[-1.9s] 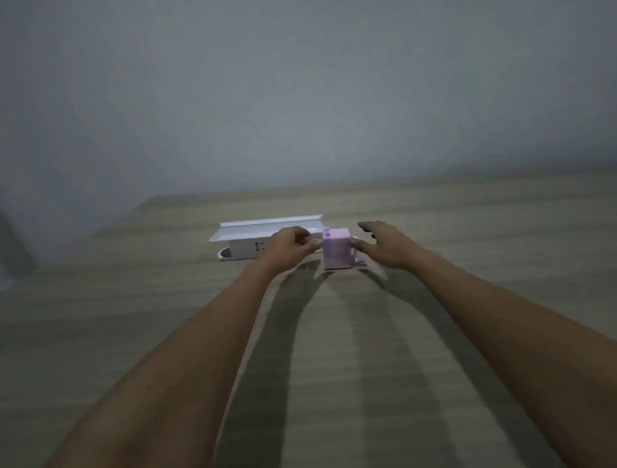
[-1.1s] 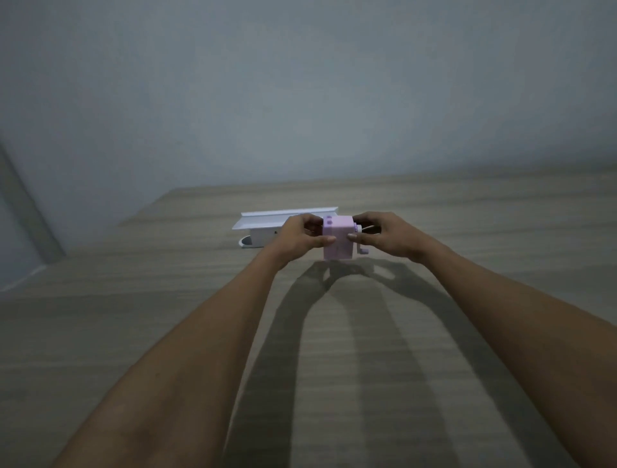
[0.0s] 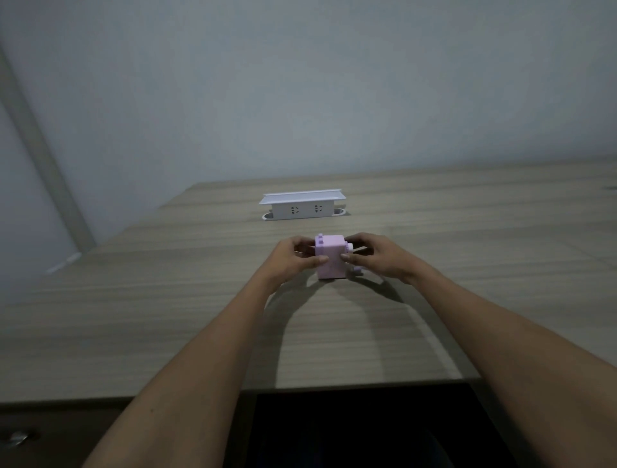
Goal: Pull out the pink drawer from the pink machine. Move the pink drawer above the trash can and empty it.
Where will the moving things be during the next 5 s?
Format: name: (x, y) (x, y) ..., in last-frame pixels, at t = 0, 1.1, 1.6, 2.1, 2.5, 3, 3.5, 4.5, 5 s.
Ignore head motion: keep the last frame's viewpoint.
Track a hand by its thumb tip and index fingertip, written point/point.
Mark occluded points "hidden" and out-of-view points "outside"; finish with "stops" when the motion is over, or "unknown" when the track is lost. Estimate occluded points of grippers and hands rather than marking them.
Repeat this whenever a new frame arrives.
small pink drawer: hidden (285, 260) (323, 199) (423, 180) (605, 223) outside outside outside outside
left hand: (324, 262)/(317, 245) (277, 273)/(269, 250) (316, 211)/(305, 188) (414, 194)/(400, 168) (589, 241)/(569, 215) outside outside outside outside
right hand: (345, 258)/(343, 243) (343, 270)/(342, 248) (347, 205)/(348, 182) (438, 196)/(433, 176) outside outside outside outside outside

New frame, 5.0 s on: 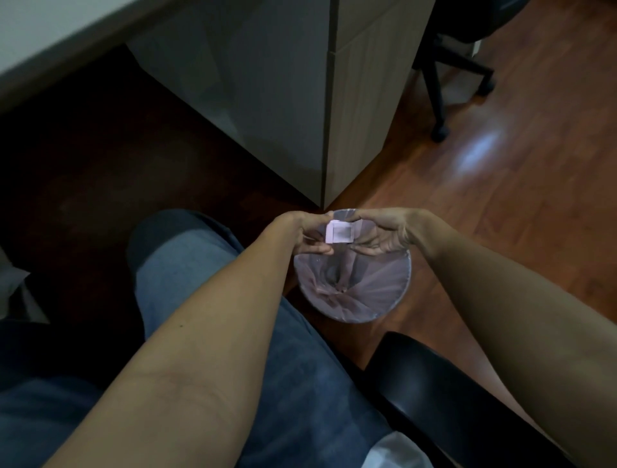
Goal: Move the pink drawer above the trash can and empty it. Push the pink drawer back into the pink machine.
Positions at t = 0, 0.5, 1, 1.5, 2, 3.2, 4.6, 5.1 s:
small pink drawer: (339, 232) (346, 213) (377, 112) outside hidden outside hidden hidden
left hand: (336, 216)/(332, 235) (338, 214)/(333, 216) (370, 139)/(358, 110) outside unknown
right hand: (344, 225)/(347, 242) (354, 220)/(348, 220) (392, 145)/(384, 114) outside unknown

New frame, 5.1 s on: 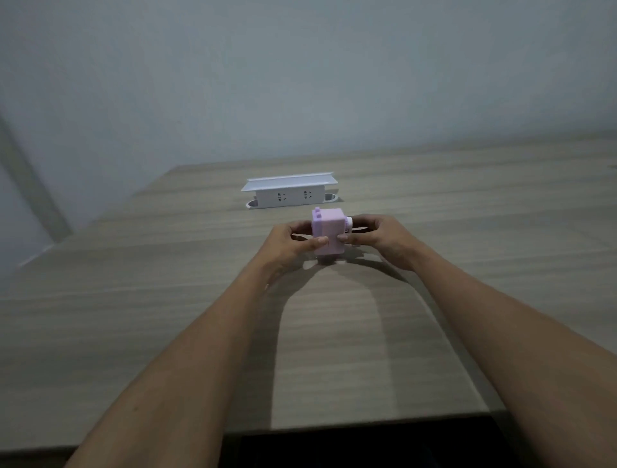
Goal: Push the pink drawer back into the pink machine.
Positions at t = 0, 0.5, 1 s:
pink pencil sharpener machine: (330, 231) (334, 193) (339, 197)
left hand: (325, 243)/(323, 226) (330, 203)/(327, 190) (335, 206)/(331, 198)
right hand: (343, 241)/(339, 225) (345, 203)/(342, 190) (347, 203)/(346, 194)

